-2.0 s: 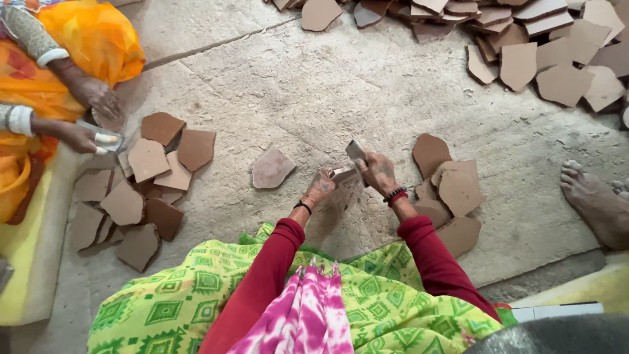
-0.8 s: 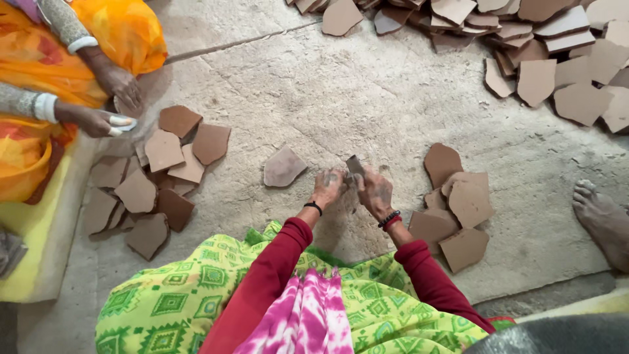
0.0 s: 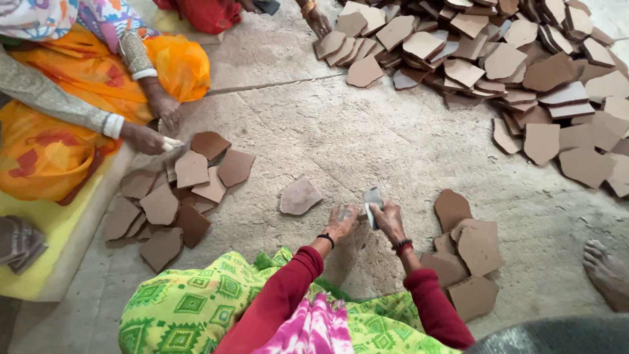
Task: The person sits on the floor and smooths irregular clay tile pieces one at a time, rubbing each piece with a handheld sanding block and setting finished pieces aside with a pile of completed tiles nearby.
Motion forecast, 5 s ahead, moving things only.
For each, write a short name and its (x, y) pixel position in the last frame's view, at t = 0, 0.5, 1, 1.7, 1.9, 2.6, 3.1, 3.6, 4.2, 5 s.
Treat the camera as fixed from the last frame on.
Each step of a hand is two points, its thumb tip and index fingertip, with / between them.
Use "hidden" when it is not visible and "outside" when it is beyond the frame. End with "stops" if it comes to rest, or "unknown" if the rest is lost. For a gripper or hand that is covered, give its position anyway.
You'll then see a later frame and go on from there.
grey sanding block: (374, 205) (368, 208) (376, 206) (381, 212) (375, 214) (367, 207) (376, 219) (383, 222) (366, 209) (375, 219)
left hand: (362, 220)/(363, 208) (359, 216)/(359, 210) (358, 222)/(358, 214) (356, 224)/(358, 215) (355, 227)/(359, 217) (353, 226)/(359, 216) (354, 224)/(356, 220) (356, 225)/(357, 215) (350, 226)/(354, 219) (350, 225)/(355, 220)
right hand: (371, 204)/(373, 209) (365, 203)/(372, 212) (370, 203)/(375, 212) (383, 210)/(384, 214) (371, 211)/(375, 213) (369, 207)/(375, 204) (375, 217)/(379, 220) (380, 217)/(382, 219) (368, 212)/(376, 215) (376, 218)/(378, 219)

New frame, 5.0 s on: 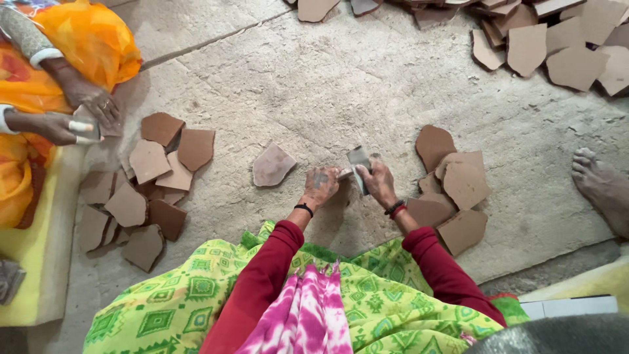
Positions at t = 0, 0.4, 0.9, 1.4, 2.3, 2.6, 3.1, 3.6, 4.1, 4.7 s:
grey sanding block: (361, 166) (359, 166) (355, 161) (362, 162) (364, 167) (358, 158) (361, 163) (375, 179) (362, 167) (361, 158)
left hand: (336, 177)/(341, 171) (336, 181)/(342, 171) (336, 176)/(342, 172) (336, 178)/(341, 173) (337, 176)/(344, 168) (336, 170)/(341, 164) (335, 175)/(341, 167) (342, 173)/(339, 156) (337, 175)/(340, 167) (336, 175)/(341, 163)
right hand: (361, 165)/(364, 166) (356, 165)/(362, 167) (355, 160)/(358, 162) (359, 162)/(364, 164) (362, 170)/(370, 169) (358, 162)/(365, 161) (361, 164)/(366, 165) (375, 173)/(377, 170) (361, 165)/(366, 165) (360, 162)/(368, 158)

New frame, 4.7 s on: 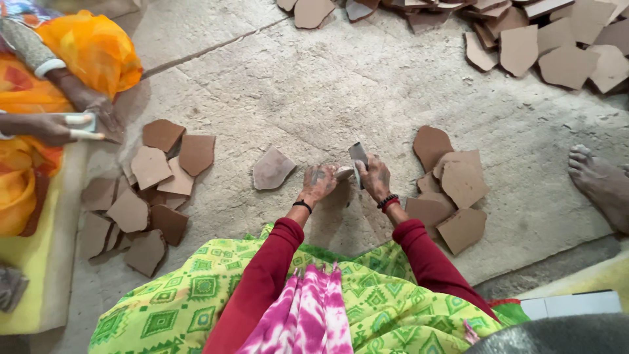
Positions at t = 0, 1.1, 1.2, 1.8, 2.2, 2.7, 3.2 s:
grey sanding block: (360, 160) (369, 163) (360, 164) (374, 164) (361, 165) stops

